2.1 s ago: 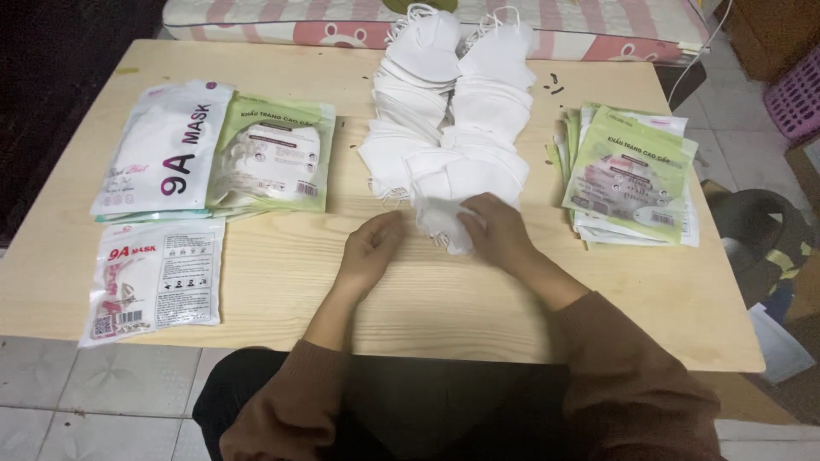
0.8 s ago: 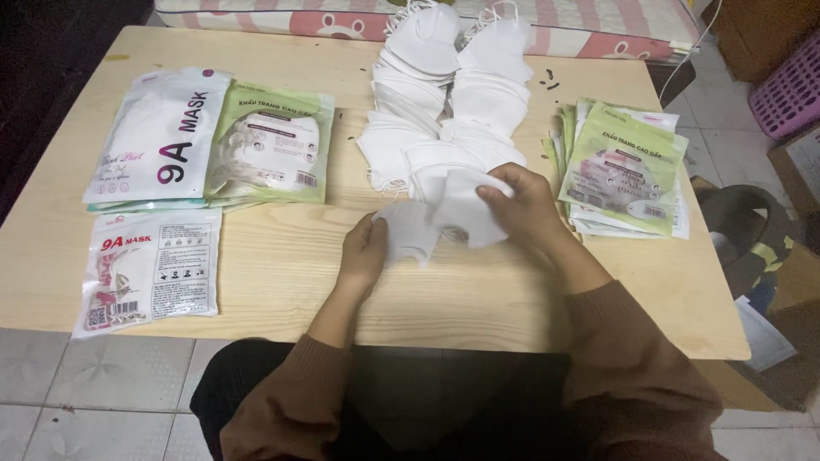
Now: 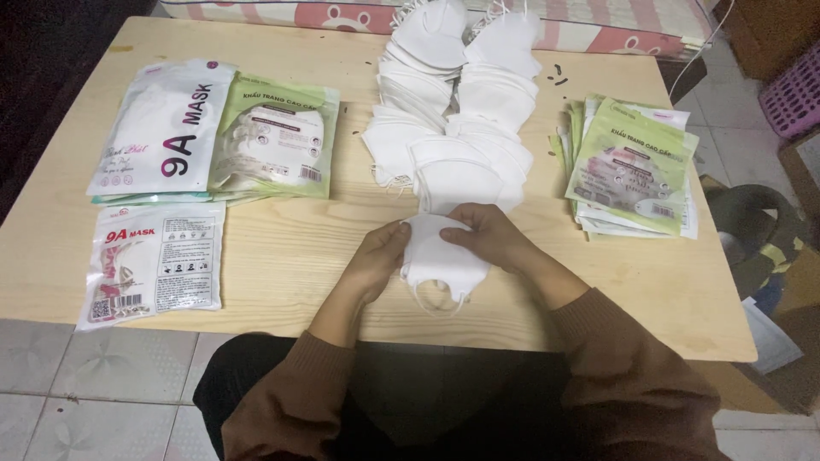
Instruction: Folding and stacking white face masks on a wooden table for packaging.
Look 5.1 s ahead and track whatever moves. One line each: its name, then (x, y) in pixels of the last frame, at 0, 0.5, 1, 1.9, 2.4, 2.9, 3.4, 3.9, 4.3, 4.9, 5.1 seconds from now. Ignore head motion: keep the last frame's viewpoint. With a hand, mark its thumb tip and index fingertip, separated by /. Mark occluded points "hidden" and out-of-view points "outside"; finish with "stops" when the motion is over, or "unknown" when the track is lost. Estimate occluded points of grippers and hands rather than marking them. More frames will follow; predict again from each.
stack of white face masks: (438, 251) (433, 251) (427, 246) (415, 239) (426, 241) (425, 243) (424, 241) (408, 241) (427, 240) (423, 239) (412, 248)
white face mask: (443, 252) (433, 251) (427, 246) (415, 239) hidden hidden hidden hidden hidden hidden hidden
white face mask: hidden hidden (456, 192) (463, 186) (431, 241) (425, 243) (424, 241) hidden hidden hidden hidden
white face mask: hidden hidden hidden hidden hidden hidden (463, 192) (462, 201) (436, 238) (427, 236) (446, 216)
left hand: (408, 225)/(423, 220) (408, 227)/(419, 222) (402, 225)/(411, 220) (391, 217)/(401, 213) (393, 216)/(407, 211) (400, 223)/(407, 214) (397, 221)/(405, 213) stops
right hand: (440, 237)/(439, 231) (465, 196)/(466, 181) (474, 185)/(480, 168) (497, 169)/(498, 162) (454, 219)/(450, 216) (464, 202)/(467, 185) (485, 192)/(489, 174) (489, 184)/(490, 166) (455, 221)/(453, 208) (453, 217)/(452, 207) (471, 197)/(467, 191)

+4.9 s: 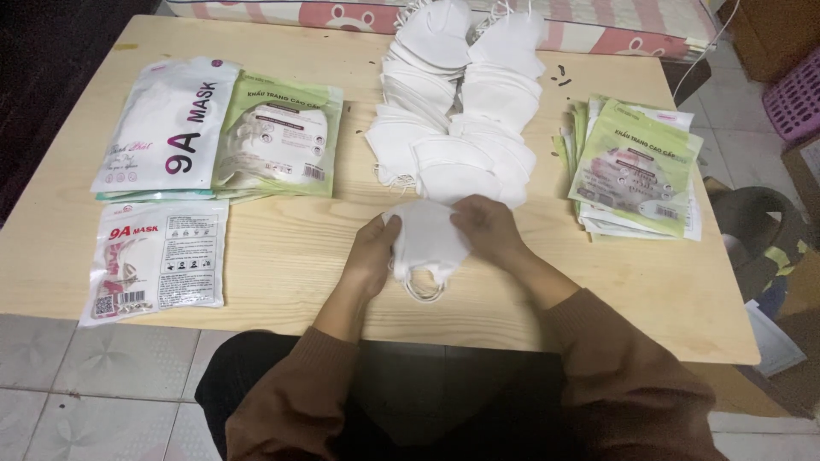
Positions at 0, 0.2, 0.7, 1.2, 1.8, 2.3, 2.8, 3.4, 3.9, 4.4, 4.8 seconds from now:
white face mask: (429, 236) (449, 216) (432, 248) (427, 244) (424, 242) hidden hidden hidden hidden hidden hidden
white face mask: hidden hidden hidden (457, 190) (463, 179) (435, 229) (427, 248) (427, 246) (423, 242) hidden hidden
white face mask: hidden hidden hidden hidden hidden hidden hidden (459, 190) (476, 183) (431, 238) (430, 242)
left hand: (398, 218)/(407, 212) (396, 218)/(403, 212) (414, 224)/(416, 216) (400, 235)/(383, 191) (399, 222)/(406, 214) (376, 198)/(401, 213) (405, 219)/(407, 221) (403, 220)/(409, 224) (391, 220)/(401, 223) (398, 223)/(406, 226) (402, 220)/(409, 220)
right hand: (456, 217)/(454, 207) (473, 196)/(470, 191) (448, 229)/(446, 220) (474, 203)/(489, 160) (501, 167)/(496, 163) (460, 207)/(448, 211) (490, 184)/(486, 185) (493, 182)/(496, 177) (508, 165)/(508, 159) (458, 216)/(454, 215) (474, 191)/(485, 165)

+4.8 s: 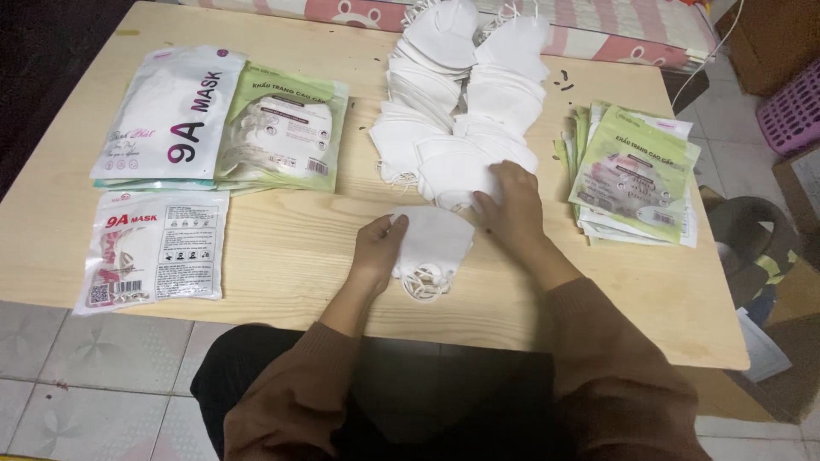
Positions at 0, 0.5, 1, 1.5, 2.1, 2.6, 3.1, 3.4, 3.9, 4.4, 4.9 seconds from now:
white face mask: (459, 173) (461, 182) (458, 198) (470, 179) (433, 237) (437, 236) (435, 236) (432, 235) hidden hidden hidden
white face mask: hidden hidden hidden hidden (454, 168) (454, 171) (485, 181) (493, 180) (435, 240) stops
right hand: (478, 191)/(489, 166) (483, 192)/(493, 170) (483, 198)/(490, 193) (504, 180)/(504, 177) (476, 191)/(482, 177) (478, 170)/(484, 158) (525, 170)/(528, 165) (533, 168)/(534, 164) (465, 216)/(467, 216) (491, 195)/(512, 156) (516, 174)/(527, 164)

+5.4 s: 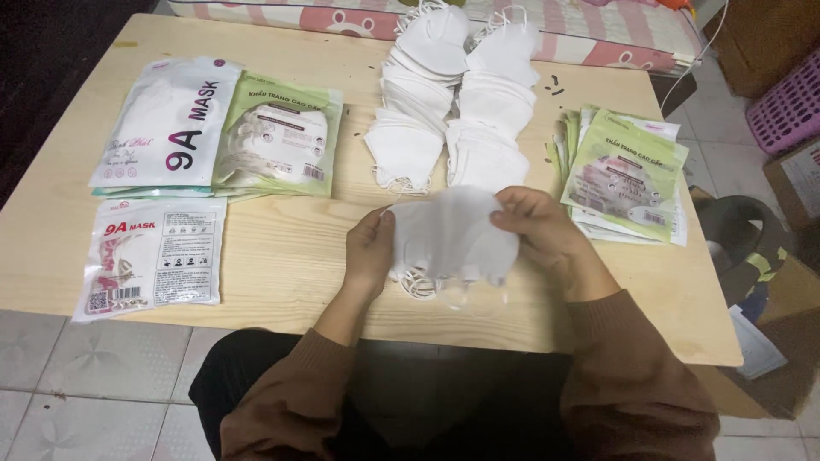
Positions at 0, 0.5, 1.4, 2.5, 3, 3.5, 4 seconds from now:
stack of white face masks: (415, 241) (433, 248) (437, 251) (425, 249) (433, 250) (433, 250) (423, 257)
white face mask: (469, 234) (445, 245) (439, 251) (425, 249) hidden hidden hidden
white face mask: hidden hidden (489, 173) (475, 200) (436, 246) (433, 247) hidden
white face mask: hidden hidden hidden hidden (487, 174) (483, 179) (450, 224)
left hand: (387, 214)/(398, 207) (399, 221)/(412, 216) (409, 225)/(416, 211) (395, 222)/(403, 214) (404, 223)/(412, 216) (400, 224)/(409, 215) (396, 223)/(404, 215)
right hand: (489, 215)/(490, 203) (467, 231)/(466, 226) (453, 231)/(451, 223) (492, 192)/(495, 189) (444, 228)/(447, 227) (493, 194)/(517, 161) (476, 209)/(475, 207)

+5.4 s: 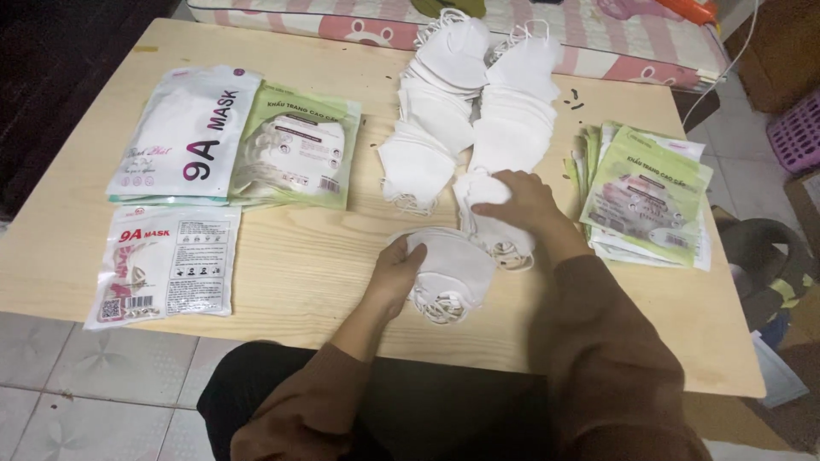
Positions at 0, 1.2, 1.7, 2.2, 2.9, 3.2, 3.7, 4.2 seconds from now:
white face mask: hidden (503, 225) (476, 265) (457, 267) (457, 264) (456, 263) (450, 263) hidden
white face mask: hidden hidden hidden hidden (504, 216) (503, 218) (502, 209) (452, 264)
right hand: (471, 209)/(491, 178) (523, 214)/(522, 209) (484, 241)/(484, 226) (473, 227)/(473, 221) (509, 229)/(531, 206) (508, 228)/(530, 207) (523, 197)/(535, 188) (475, 225)/(476, 219)

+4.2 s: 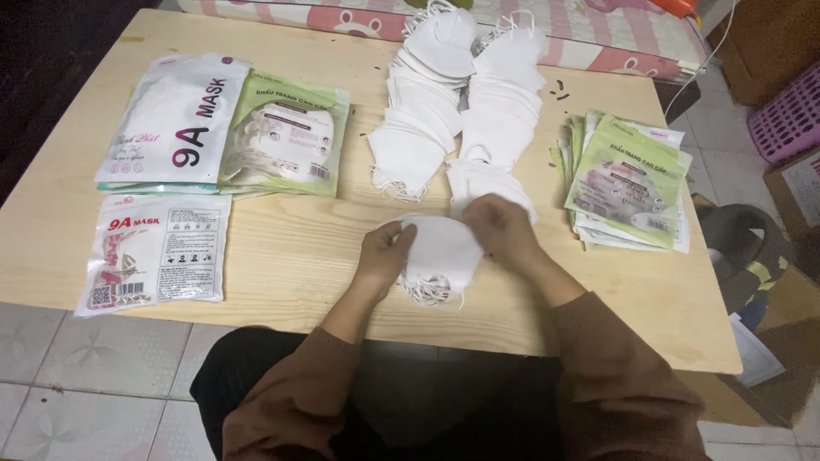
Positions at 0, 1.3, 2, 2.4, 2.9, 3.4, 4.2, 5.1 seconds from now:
white face mask: hidden (493, 210) (499, 197) (455, 252) (454, 260) (449, 245) (438, 249) (438, 249)
white face mask: hidden hidden hidden hidden hidden (487, 195) (492, 206) (507, 187)
left hand: (412, 228)/(418, 229) (414, 228)/(416, 221) (398, 217)/(411, 212) (409, 222)/(424, 219) (427, 227)/(438, 220) (405, 221)/(417, 215) stops
right hand: (463, 211)/(465, 206) (511, 198)/(510, 195) (525, 176)/(527, 170) (458, 228)/(459, 217) (448, 230)/(450, 223) (493, 202)/(504, 183) (505, 196)/(514, 182) (544, 162)/(553, 148)

